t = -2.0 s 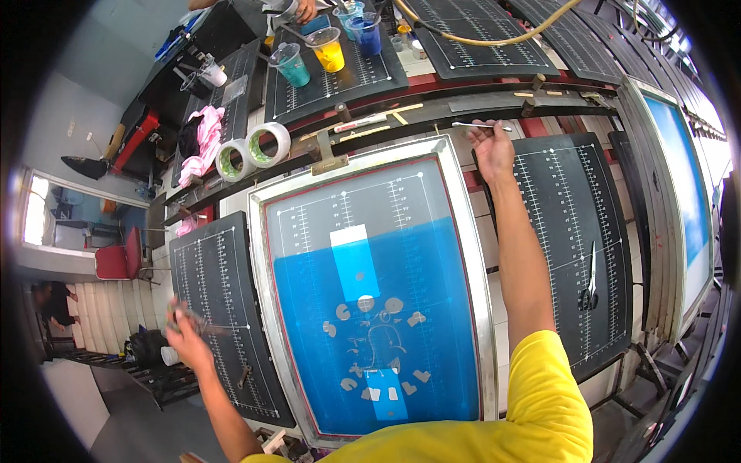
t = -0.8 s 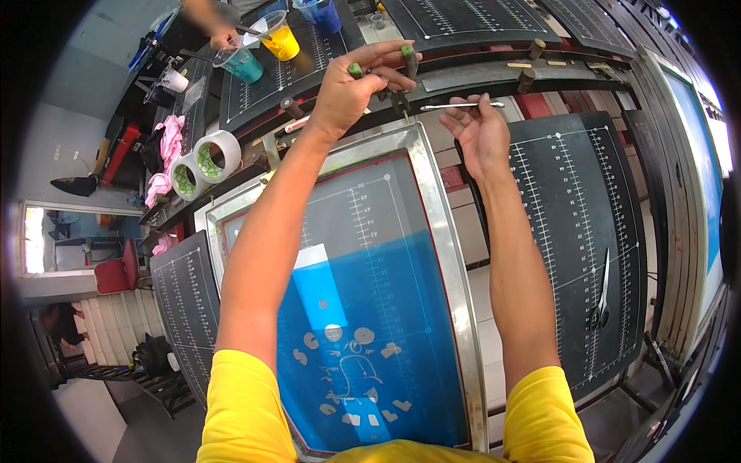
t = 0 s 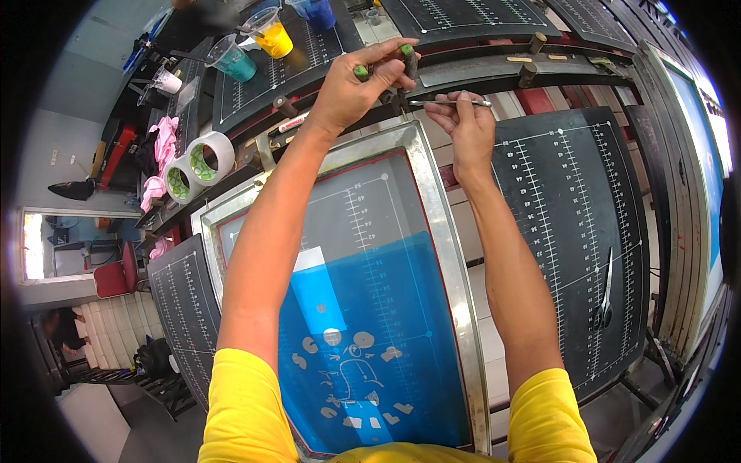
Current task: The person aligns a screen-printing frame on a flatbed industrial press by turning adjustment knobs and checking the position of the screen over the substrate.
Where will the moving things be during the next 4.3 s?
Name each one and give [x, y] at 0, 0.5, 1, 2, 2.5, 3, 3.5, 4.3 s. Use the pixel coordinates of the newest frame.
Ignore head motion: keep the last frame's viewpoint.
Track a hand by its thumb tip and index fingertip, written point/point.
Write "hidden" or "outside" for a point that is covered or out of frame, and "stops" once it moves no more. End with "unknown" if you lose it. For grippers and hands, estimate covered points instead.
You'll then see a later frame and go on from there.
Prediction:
left hand: [401, 64]/[415, 47] [401, 64]/[422, 54] [411, 63]/[426, 54] [411, 56]/[425, 52] stops
right hand: [465, 93]/[449, 98] [463, 97]/[449, 101] [464, 94]/[448, 99] [463, 93]/[446, 103] [453, 95]/[445, 106] [451, 96]/[446, 107] stops

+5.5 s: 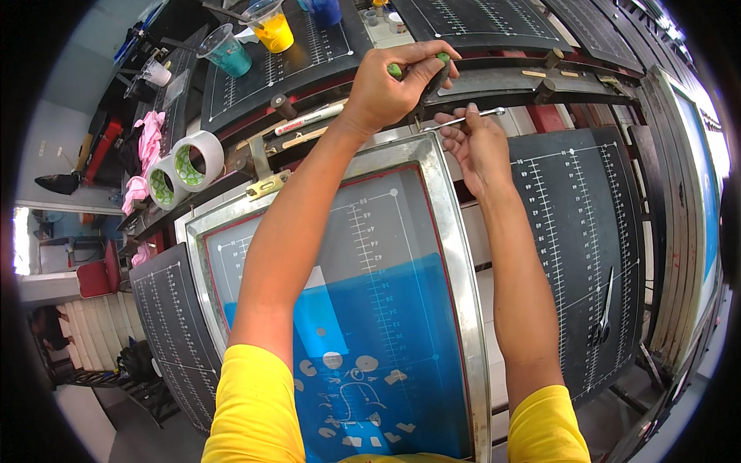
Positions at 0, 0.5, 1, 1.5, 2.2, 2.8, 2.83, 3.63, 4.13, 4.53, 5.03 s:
green-handled pliers: [426, 86] [425, 87] [419, 87] [370, 79] [212, 419] [228, 420] [229, 421] [228, 442] stops
small silver wrench: [464, 119] [465, 116] [476, 112] [496, 116] [536, 171] [514, 394] [515, 390] [516, 379] [518, 378] [514, 371] [509, 373]
aluminium printing screen with blue mesh: [345, 326] [345, 326] [345, 326] [345, 326] [345, 326] [345, 326] [345, 326] [359, 326] [362, 320] [362, 318] [355, 319]
left hand: [442, 61]/[456, 57] [441, 61]/[455, 56] [425, 62]/[449, 51] [335, 56]/[359, 22] [195, 408]/[202, 401] [214, 404]/[216, 403] [215, 403]/[216, 402] [273, 428]/[269, 415] [271, 422]/[272, 407] [271, 419]/[278, 407] [269, 417]/[280, 407]
right hand: [472, 105]/[455, 114] [464, 105]/[450, 118] [485, 101]/[466, 108] [515, 107]/[490, 106] [550, 143]/[525, 145] [503, 397]/[502, 385] [504, 395]/[503, 383] [504, 384]/[504, 377] [504, 382]/[504, 375] [503, 376]/[499, 372] [501, 378]/[499, 372]

